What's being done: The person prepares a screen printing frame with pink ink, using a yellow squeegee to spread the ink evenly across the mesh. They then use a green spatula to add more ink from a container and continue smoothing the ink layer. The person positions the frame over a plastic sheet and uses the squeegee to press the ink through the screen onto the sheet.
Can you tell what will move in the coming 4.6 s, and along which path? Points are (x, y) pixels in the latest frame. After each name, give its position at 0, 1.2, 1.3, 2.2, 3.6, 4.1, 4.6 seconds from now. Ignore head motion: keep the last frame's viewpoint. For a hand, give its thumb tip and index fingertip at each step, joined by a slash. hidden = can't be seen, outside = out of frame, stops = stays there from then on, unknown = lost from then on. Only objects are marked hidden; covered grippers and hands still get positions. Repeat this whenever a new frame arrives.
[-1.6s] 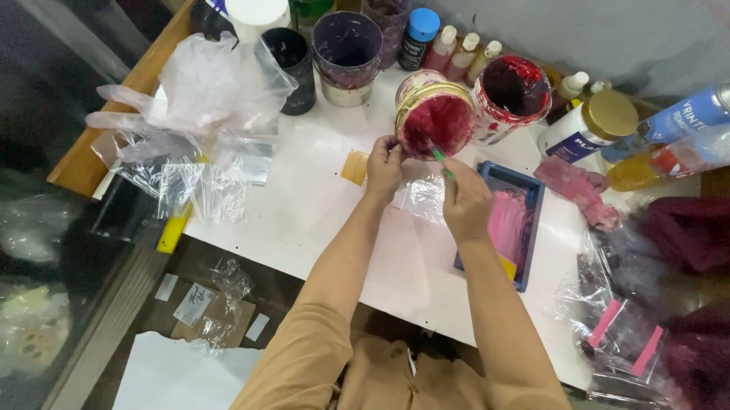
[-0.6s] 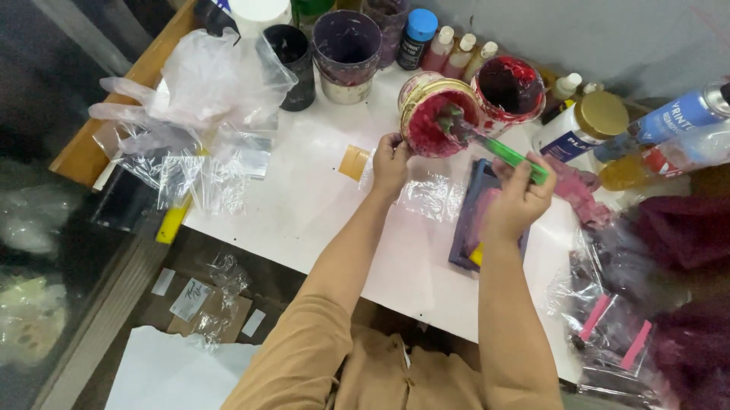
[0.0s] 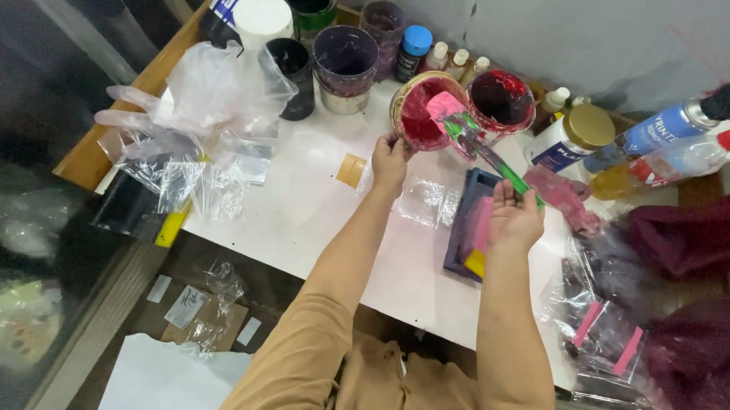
pink ink bucket: (429, 110) (420, 90) stops
green spatula: (485, 153) (564, 239) (559, 240) (555, 243) (563, 250) (554, 249) (554, 249)
left hand: (399, 138)/(399, 133) (457, 261)/(463, 203) (455, 271)/(465, 206) (473, 284)/(469, 212) (480, 281)/(475, 222) stops
right hand: (533, 190)/(532, 192) (611, 266)/(614, 265) (603, 267)/(605, 264) (594, 268)/(598, 265) (601, 283)/(607, 277) (588, 277)/(592, 272) (589, 277)/(593, 271)

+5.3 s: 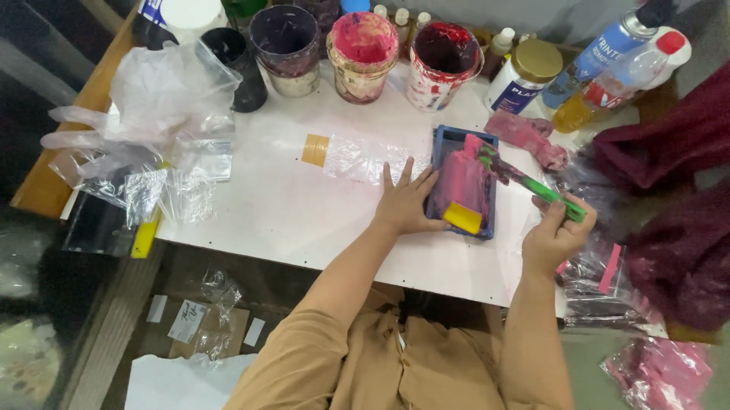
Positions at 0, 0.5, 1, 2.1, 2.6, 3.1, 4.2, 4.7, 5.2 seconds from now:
green spatula: (524, 180) (535, 180) (532, 184) (412, 47) (401, 42) stops
yellow squeegee: (462, 218) (462, 218) (462, 218) (462, 218) (462, 218) (462, 216) (488, 183) (480, 179) (474, 182)
left hand: (453, 228)/(437, 175) (451, 226)/(437, 171) (446, 215)/(435, 168) (447, 211)/(435, 175) (443, 209)/(433, 172) (444, 205)/(431, 171) (441, 206)/(433, 171) stops
right hand: (564, 204)/(569, 198) (577, 207)/(584, 209) (572, 228)/(581, 227) (456, 45)/(459, 55) (510, 131)/(517, 128) (462, 232)/(469, 218) (494, 194)/(498, 185) (487, 188)/(488, 177) (482, 192)/(480, 183)

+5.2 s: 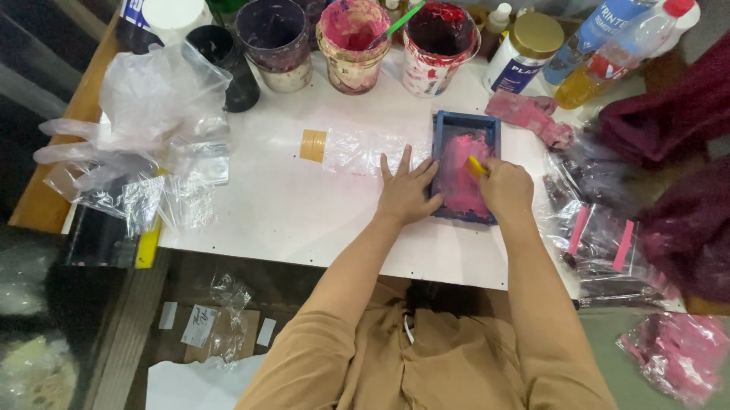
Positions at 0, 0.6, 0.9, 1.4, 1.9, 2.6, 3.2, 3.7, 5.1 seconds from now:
yellow squeegee: (476, 167) (473, 159) (473, 154) (477, 158) (480, 142) (452, 125) (455, 115) (452, 121) (452, 131)
left hand: (441, 197)/(438, 164) (441, 184)/(442, 146) (437, 204)/(439, 144) (435, 204)/(438, 143) (441, 186)/(443, 144) stops
right hand: (485, 177)/(483, 168) (483, 175)/(479, 170) (483, 174)/(478, 173) (483, 174)/(480, 170) (480, 177)/(477, 172) (480, 171)/(477, 165) (475, 134)/(473, 132) (475, 145)/(472, 143) (474, 144)/(468, 146)

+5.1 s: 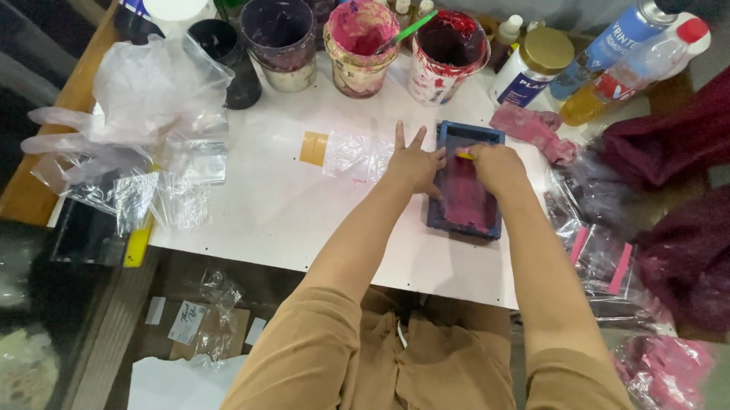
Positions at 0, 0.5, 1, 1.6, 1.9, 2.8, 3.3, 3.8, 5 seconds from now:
yellow squeegee: (465, 155) (461, 201) (464, 203) (470, 144) (466, 147) (456, 199) (473, 161) (466, 146) (467, 141)
right hand: (477, 157)/(471, 158) (481, 208)/(473, 207) (481, 209)/(478, 211) (479, 148)/(475, 143) (476, 151)/(472, 148) (474, 203)/(468, 206) (482, 166)/(477, 157) (476, 148)/(471, 146) (476, 145)/(471, 140)

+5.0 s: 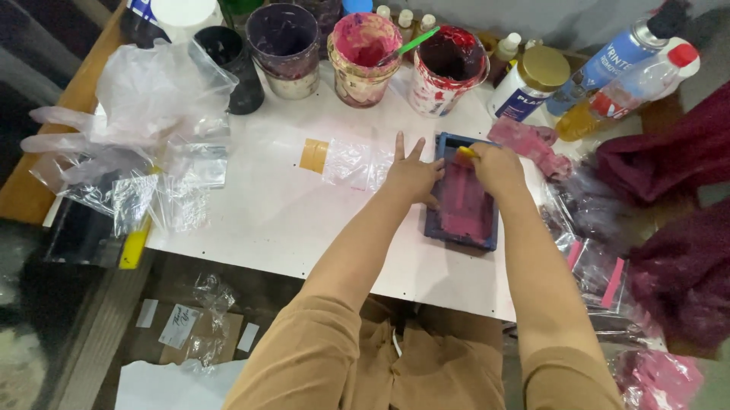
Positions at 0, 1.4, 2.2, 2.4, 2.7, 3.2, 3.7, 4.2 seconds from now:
yellow squeegee: (465, 153) (470, 173) (461, 178) (455, 206) (459, 213) (468, 157) (462, 173) (458, 211)
right hand: (474, 157)/(469, 151) (478, 179)/(472, 171) (473, 179)/(468, 180) (471, 210)/(463, 212) (471, 218)/(465, 217) (476, 160)/(470, 156) (474, 170)/(466, 175) (472, 219)/(463, 216)

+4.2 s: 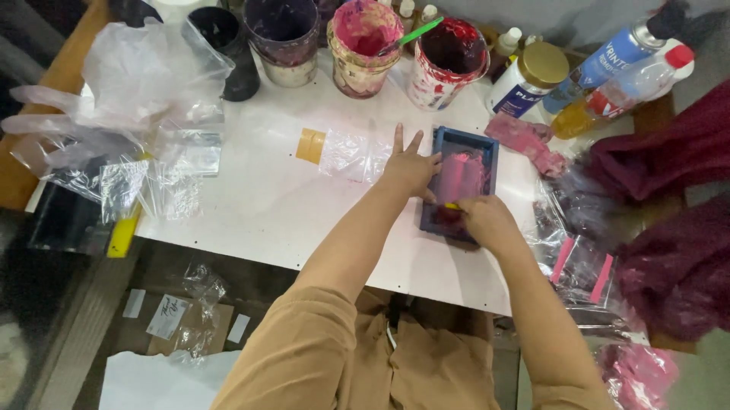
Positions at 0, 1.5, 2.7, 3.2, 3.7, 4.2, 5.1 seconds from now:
yellow squeegee: (452, 205) (449, 214) (456, 166) (449, 214) (461, 222) (463, 235) (463, 235)
left hand: (437, 203)/(440, 165) (440, 204)/(443, 165) (437, 205)/(442, 167) (438, 205)/(442, 167) (438, 205)/(443, 168) (419, 179)/(419, 159) (427, 186)/(414, 157)
right hand: (465, 213)/(457, 210) (466, 218)/(463, 223) (464, 166)/(459, 168) (466, 219)/(461, 222) (471, 230)/(467, 222) (498, 208)/(504, 200) (484, 208)/(494, 206)

